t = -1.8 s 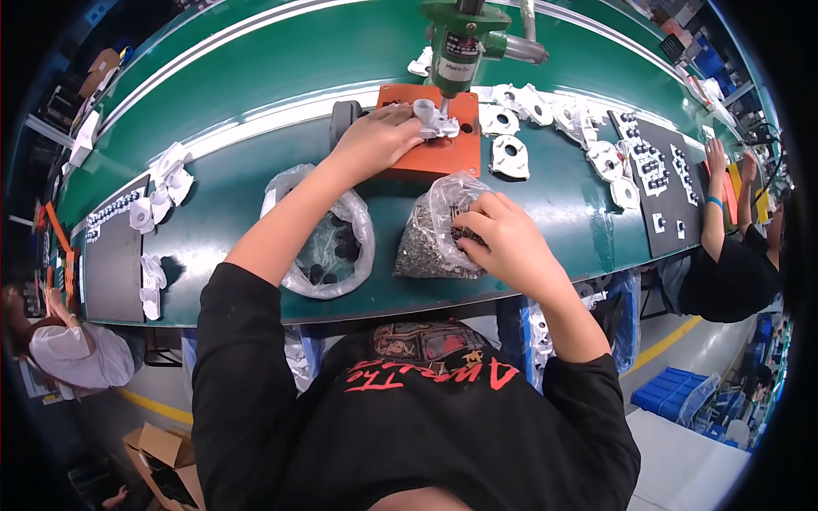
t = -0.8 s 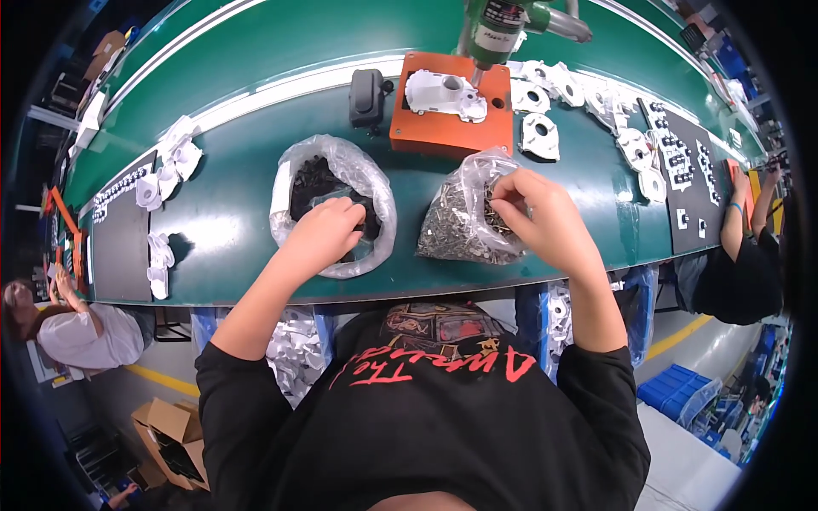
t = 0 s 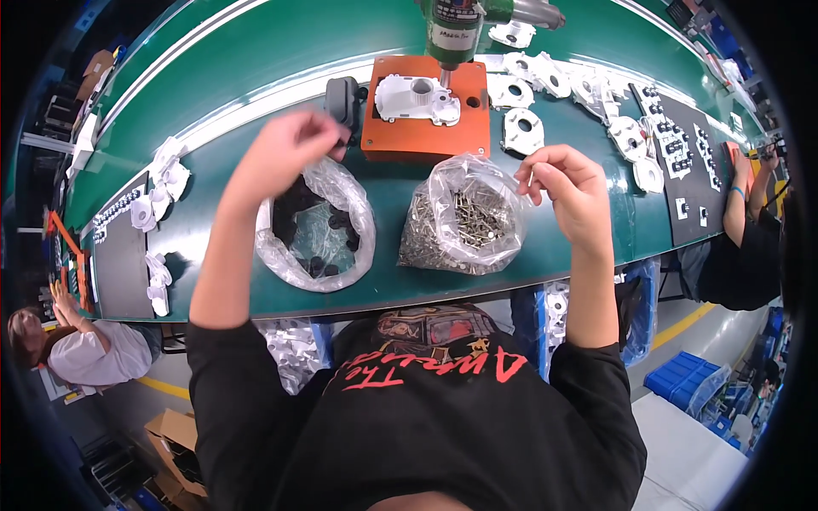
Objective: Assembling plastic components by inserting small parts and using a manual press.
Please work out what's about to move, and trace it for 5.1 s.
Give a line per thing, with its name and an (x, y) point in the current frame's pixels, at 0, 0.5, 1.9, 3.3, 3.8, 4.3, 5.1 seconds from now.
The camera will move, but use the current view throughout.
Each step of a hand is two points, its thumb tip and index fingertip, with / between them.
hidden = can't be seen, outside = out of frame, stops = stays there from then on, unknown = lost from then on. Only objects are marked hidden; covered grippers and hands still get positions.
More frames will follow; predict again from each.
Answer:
white plastic housing assembly: (417, 100) (417, 100) (417, 100) (417, 100) (417, 100) (452, 95) outside
metal press lever: outside outside outside outside (510, 66) outside outside
small black plastic wheel: (343, 134) (438, 94) (416, 85) (416, 85) (416, 85) hidden hidden
small metal pin: (528, 183) (576, 179) (447, 87) (422, 81) hidden hidden hidden
left hand: (335, 134)/(333, 136) (435, 86)/(430, 76) (436, 145)/(410, 110) (447, 149)/(433, 107) (444, 158)/(431, 118) (441, 108)/(445, 76) (211, 161)/(187, 142)
right hand: (537, 167)/(528, 164) (585, 181)/(577, 176) (450, 91)/(457, 81) unknown

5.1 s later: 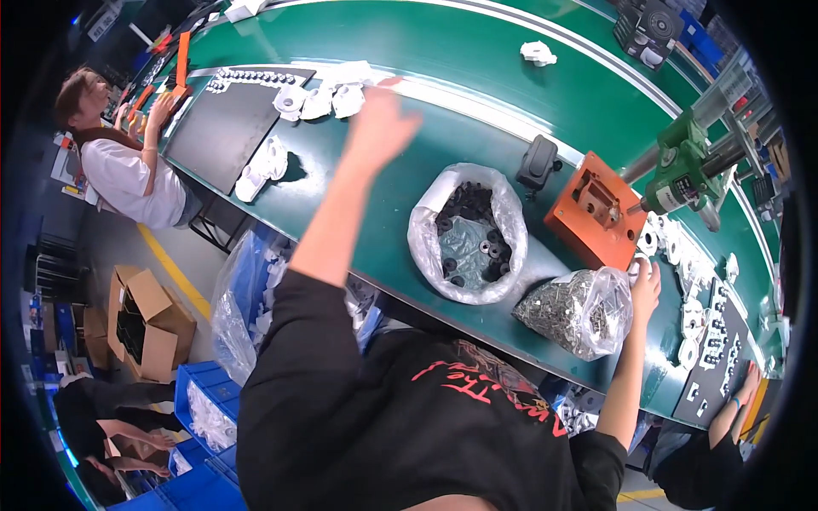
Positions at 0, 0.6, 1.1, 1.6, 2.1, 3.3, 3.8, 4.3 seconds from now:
white plastic cover plate: (638, 268) (685, 295) (581, 291) (613, 270) (607, 218) (603, 210) stops
white plastic housing shell: (251, 183) (246, 187) (560, 262) (606, 235) (610, 211) (604, 204) stops
small black plastic wheel: hidden hidden hidden hidden hidden hidden (472, 229) (587, 178)
small metal pin: hidden hidden hidden hidden hidden (605, 303) (634, 311) (652, 322)
left hand: (411, 116)/(399, 83) (237, 173)/(237, 166) (545, 249)/(554, 234) (541, 259)/(550, 249) (574, 212)/(585, 200) (477, 259)/(484, 242) (469, 237)/(470, 224) (587, 173)/(578, 172)
right hand: (622, 275)/(640, 257) (684, 323)/(699, 282) (525, 327)/(594, 283) (557, 297)/(618, 259) (584, 309)/(594, 297) (613, 306)/(614, 301) (646, 317)/(643, 308) (656, 326)/(659, 315)

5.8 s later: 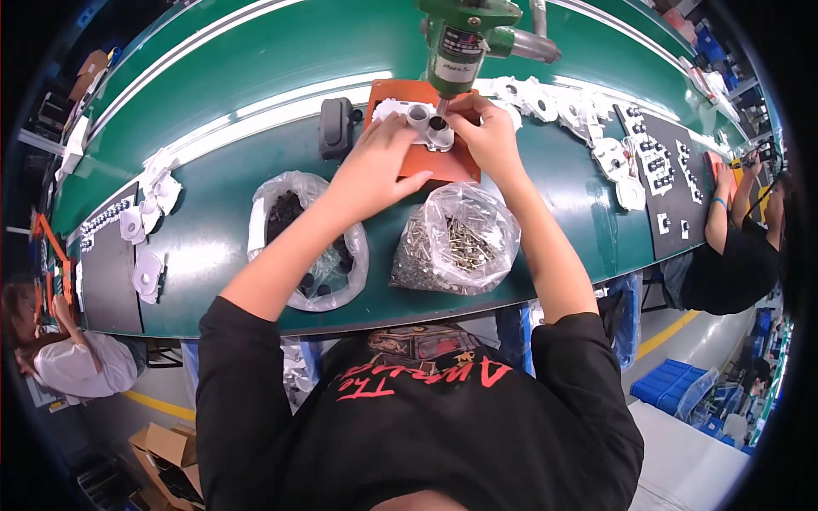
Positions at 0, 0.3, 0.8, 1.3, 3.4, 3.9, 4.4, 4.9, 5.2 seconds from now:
metal press lever: (539, 18) (539, 18) (539, 18) (539, 18) (543, 8) outside stops
white plastic cover plate: (413, 129) (413, 129) (413, 129) (413, 129) (436, 135) (415, 127) (281, 64) (290, 74) (290, 74)
white plastic housing shell: (414, 121) (414, 121) (414, 121) (414, 121) (436, 127) (417, 117) (277, 59) (281, 70) (281, 70)
white plastic cover plate: (541, 101) (541, 101) (541, 101) (541, 101) (541, 101) (532, 101) (556, 115) (585, 136) (568, 180)
white plastic housing shell: (148, 272) (148, 272) (148, 272) (148, 272) (148, 272) (148, 272) (148, 272) (150, 271) (166, 253)
right hand: (452, 117)/(454, 111) (445, 116)/(448, 112) (453, 138)/(446, 119) (454, 151)/(445, 116) outside (540, 119)/(541, 93) (565, 117)/(562, 107) (613, 155)/(596, 130) (617, 170)/(588, 121)

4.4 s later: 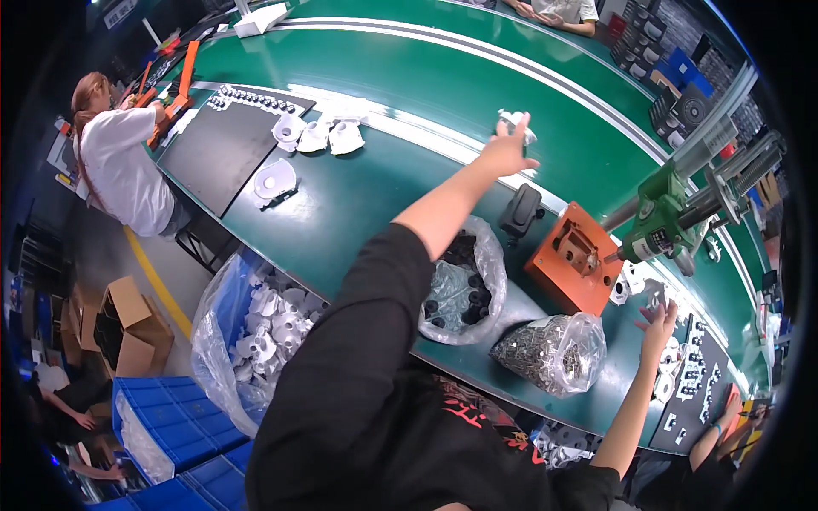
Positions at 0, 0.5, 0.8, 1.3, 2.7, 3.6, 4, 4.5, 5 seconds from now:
white plastic cover plate: (657, 304) (668, 330) (659, 352) (540, 326) (567, 336) (546, 333) (541, 334) (591, 261) (584, 263)
white plastic housing shell: (275, 181) (276, 179) (344, 190) (511, 307) (547, 331) (550, 287) (550, 284) (593, 254) (587, 258)
left hand: (533, 162)/(521, 119) (268, 190)/(253, 189) (324, 187)/(336, 175) (505, 270)/(521, 285) (528, 328)/(535, 297) (527, 324)/(543, 301) (525, 319)/(540, 296) (576, 257)/(581, 250) (572, 264)/(576, 253)
right hand: (659, 308)/(661, 299) (675, 352)/(674, 329) (680, 362)/(681, 323) (514, 347)/(546, 300) (540, 357)/(596, 299) (550, 359)/(534, 351) (547, 364)/(538, 361) (561, 360)/(564, 354) (560, 361)/(565, 355)

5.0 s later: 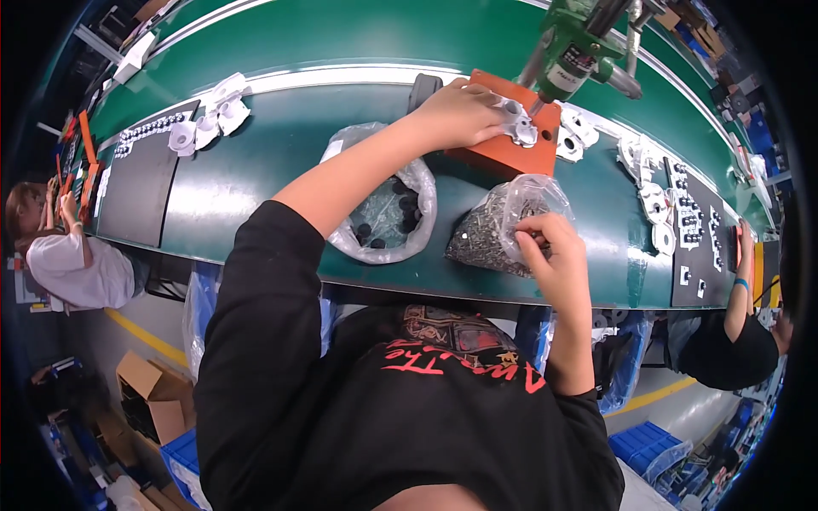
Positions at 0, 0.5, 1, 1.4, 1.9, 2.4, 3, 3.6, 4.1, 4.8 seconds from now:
small black plastic wheel: hidden hidden hidden (351, 223) (423, 150) (514, 101) (513, 119) (522, 121) stops
small metal pin: hidden hidden hidden hidden hidden (538, 225) (586, 208) (537, 124) (525, 118) (528, 118)
left hand: (497, 131)/(498, 119) (371, 239)/(360, 218) (371, 248)/(363, 231) (363, 230)/(348, 217) (419, 155)/(418, 145) (516, 93)/(508, 90) (511, 113)/(517, 103) (496, 142)/(491, 110) (493, 170)/(500, 129) (495, 169)/(499, 132)
right hand: (521, 236)/(524, 227) (523, 222)/(525, 213) (537, 220)/(539, 216) (558, 215)/(564, 213) (556, 244)/(560, 233) (532, 237)/(537, 224) (590, 212)/(592, 203) (543, 128)/(543, 125) (525, 120)/(532, 116) (534, 145)/(530, 125)

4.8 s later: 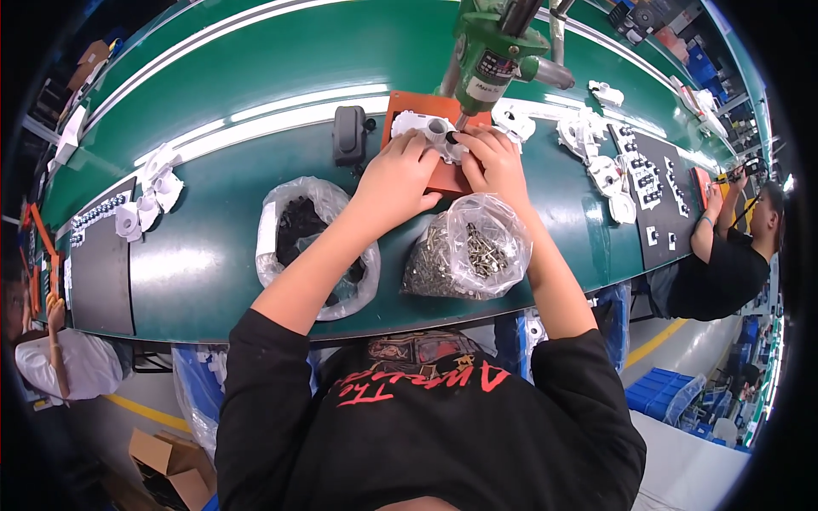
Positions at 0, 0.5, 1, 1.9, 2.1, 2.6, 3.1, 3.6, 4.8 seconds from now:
metal press lever: (557, 34) (566, 35) (562, 137) (559, 36) stops
white plastic cover plate: (429, 139) (429, 139) (429, 139) (409, 132) (340, 74) (285, 92) stops
white plastic housing shell: (431, 133) (431, 133) (431, 133) (413, 121) (337, 65) (284, 86) stops
white plastic cover plate: (514, 119) (514, 119) (514, 119) (514, 119) (510, 124) (527, 133) (533, 147) (482, 219) (543, 225)
white plastic housing shell: (167, 190) (167, 190) (167, 190) (167, 190) (167, 190) (170, 185) (191, 176) (448, 213) (518, 215)
left hand: (432, 193)/(429, 155) (437, 192)/(435, 154) (428, 195)/(424, 157) (423, 132)/(411, 100) (337, 70)/(311, 53) (167, 176)/(154, 176) (177, 158)/(189, 152) (433, 240)/(437, 189) (351, 66)/(362, 62)
right hand: (468, 158)/(460, 137) (608, 2)/outside (527, 302)/(531, 262) (536, 95)/(539, 90) (500, 128)/(504, 109) (520, 143)/(535, 116) (517, 160)/(538, 134) (464, 275)/(490, 164) (527, 267)/(530, 177)

